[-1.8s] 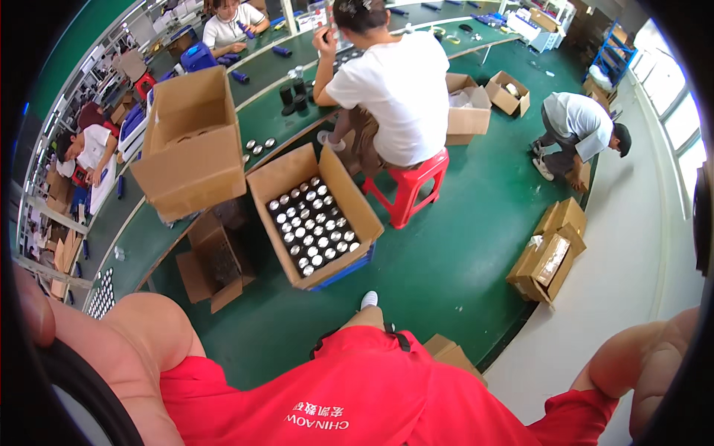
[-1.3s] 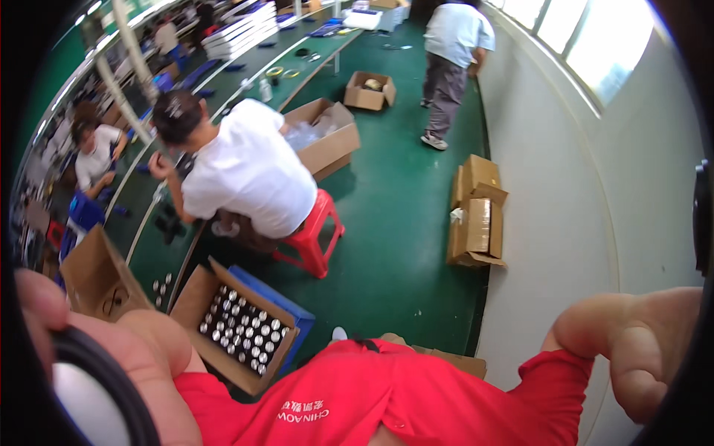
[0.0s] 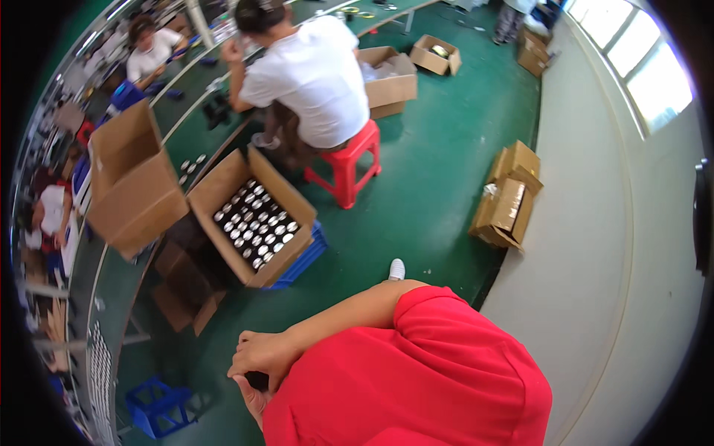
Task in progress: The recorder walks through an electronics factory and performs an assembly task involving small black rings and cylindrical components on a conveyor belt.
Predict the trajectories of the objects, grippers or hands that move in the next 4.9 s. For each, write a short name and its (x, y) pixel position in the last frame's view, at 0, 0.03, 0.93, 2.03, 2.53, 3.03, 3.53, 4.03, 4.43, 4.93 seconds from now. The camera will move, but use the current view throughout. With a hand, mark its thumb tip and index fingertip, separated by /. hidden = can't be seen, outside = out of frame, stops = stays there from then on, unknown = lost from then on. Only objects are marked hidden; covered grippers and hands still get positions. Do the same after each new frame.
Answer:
stack of black rings: (258, 381) (251, 387) (202, 440) outside outside hidden hidden hidden hidden hidden
left hand: (230, 375)/(241, 355) (226, 380)/(237, 361) (193, 440)/(190, 431) outside outside unknown
right hand: (276, 398)/(232, 379) (272, 401)/(231, 385) (211, 442)/outside outside unknown

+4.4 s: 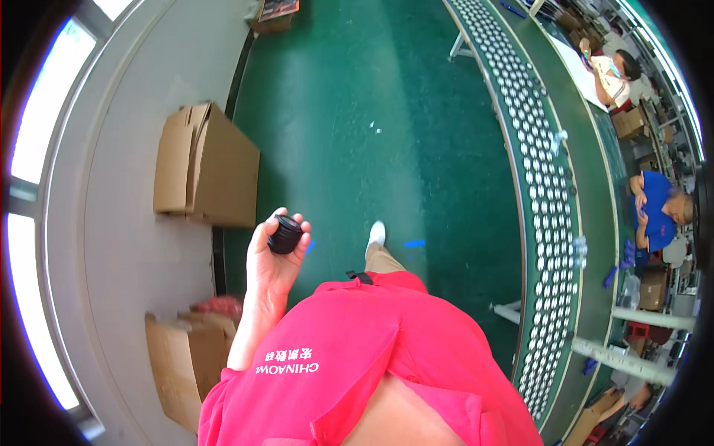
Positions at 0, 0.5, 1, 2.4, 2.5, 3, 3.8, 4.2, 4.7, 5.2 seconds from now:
stack of black rings: (284, 234) (273, 95) outside outside outside outside outside outside outside outside
left hand: (274, 219)/(282, 211) (267, 84)/(270, 87) outside outside outside outside outside outside outside outside
right hand: (442, 341)/(443, 345) (452, 99)/(451, 97) (443, 111)/(444, 114) outside outside outside outside outside outside outside

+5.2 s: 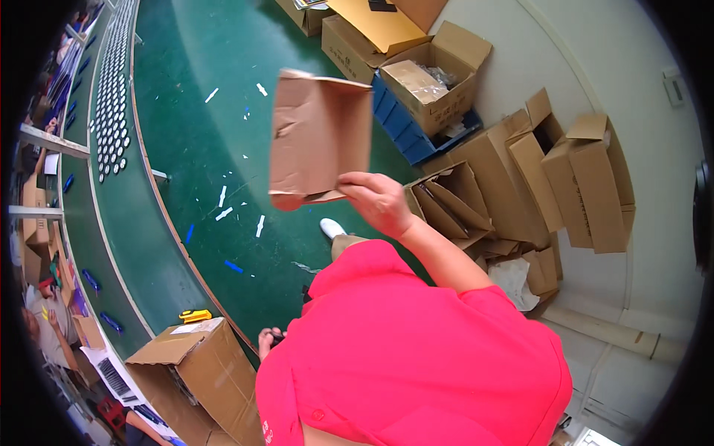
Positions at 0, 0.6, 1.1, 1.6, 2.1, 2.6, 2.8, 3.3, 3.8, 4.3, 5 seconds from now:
stack of black rings: (277, 339) (271, 293) (367, 215) (308, 249) (279, 283) (343, 387) (351, 412) hidden hidden hidden hidden
small cardboard box with lid: (321, 138) (337, 121) (346, 138) (424, 187) (449, 189) hidden hidden hidden hidden hidden hidden
yellow utility knife: (195, 316) (195, 316) (195, 316) (195, 316) (195, 316) (195, 316) (195, 316) (208, 282) (227, 242) (328, 161) (312, 387)
left hand: (267, 334)/(265, 328) (261, 273)/(262, 275) (383, 222)/(390, 169) (323, 239)/(317, 215) (275, 265)/(273, 257) (323, 387)/(331, 383) (332, 418)/(338, 413) (324, 387)/(325, 386) (259, 354)/(263, 354) (307, 319)/(309, 322) (354, 372)/(353, 369)
right hand: (351, 195)/(347, 190) (369, 177)/(370, 169) (365, 203)/(364, 198) (425, 224)/(427, 218) (416, 197)/(418, 180) (238, 230)/(235, 226) (218, 288)/(211, 281) (217, 291)/(214, 284) (242, 246)/(247, 244) (344, 165)/(346, 166) (296, 331)/(293, 333)

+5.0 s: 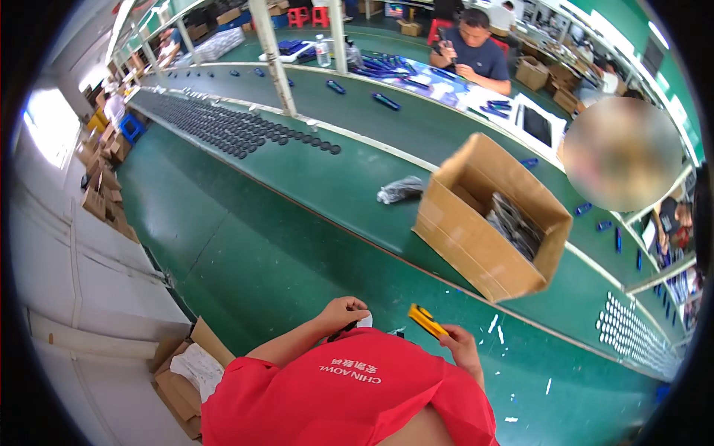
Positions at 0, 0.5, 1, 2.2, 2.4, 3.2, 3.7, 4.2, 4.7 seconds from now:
stack of black rings: hidden (289, 285) (228, 184) (297, 74) (283, 81) (273, 157) (370, 171) hidden hidden
yellow utility knife: (428, 322) (291, 234) (230, 120) (268, 31) (268, 31) hidden hidden hidden hidden
left hand: (365, 312)/(363, 310) (294, 270)/(299, 278) (225, 168)/(228, 173) (301, 66)/(300, 70) (287, 72)/(288, 74) (289, 142)/(284, 157) (395, 170)/(381, 179) (422, 190)/(426, 202) (483, 223)/(477, 233)
right hand: (440, 336)/(439, 328) (330, 252)/(326, 252) (327, 189)/(324, 192) (282, 181)/(285, 186) (284, 178)/(288, 183) (307, 249)/(311, 252) (416, 349)/(418, 346) (548, 276)/(545, 298) (524, 265)/(521, 279)

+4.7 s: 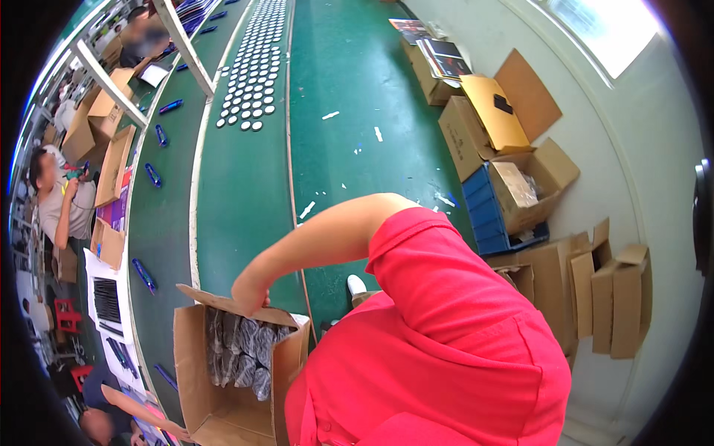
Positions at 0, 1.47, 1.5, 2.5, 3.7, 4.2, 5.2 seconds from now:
stack of black rings: hidden (247, 350) (246, 343) (274, 317) (337, 338) (391, 427) outside
large cardboard box of bagged parts: (240, 368) (253, 190) (253, 191) (254, 209) (260, 207) stops
left hand: (239, 365)/(250, 357) (223, 329)/(247, 332) (217, 324)/(243, 327) (244, 285)/(256, 303) (332, 337)/(320, 339) (383, 435)/(372, 422) outside
right hand: (250, 313)/(266, 306) (279, 117)/(301, 111) (276, 119)/(299, 112) (289, 110)/(296, 105) (245, 167)/(232, 168) (387, 430)/(374, 439) outside

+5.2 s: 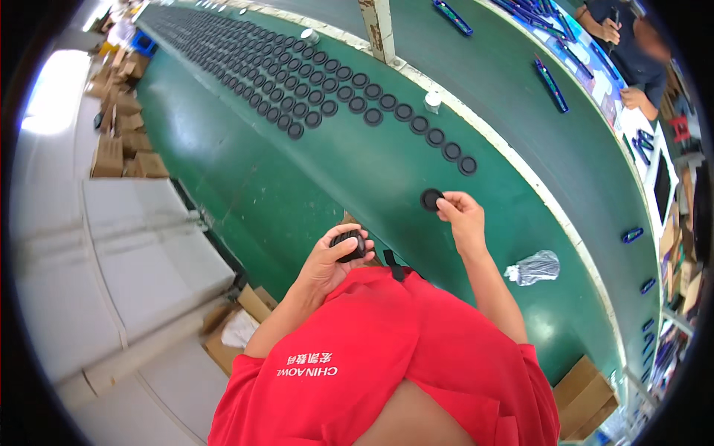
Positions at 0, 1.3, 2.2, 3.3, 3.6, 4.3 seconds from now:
stack of black rings: (348, 245) (301, 133) (309, 148) (317, 146) (321, 147) (341, 156)
black ring: (432, 200) (394, 131) stops
black ring: hidden (345, 137) (345, 122) stops
black ring: hidden hidden (320, 155) (361, 135) stops
black ring: hidden hidden hidden (350, 154) (380, 151) (377, 143)
left hand: (353, 239)/(357, 226) (311, 133)/(316, 127) (319, 150)/(322, 145) (328, 145)/(331, 140) (333, 145)/(335, 143) (350, 144)/(355, 147)
right hand: (440, 200)/(442, 195) (356, 148)/(357, 151) (324, 156)/(325, 158) (362, 159)/(360, 162) (385, 157)/(389, 161) (418, 156)/(417, 159)

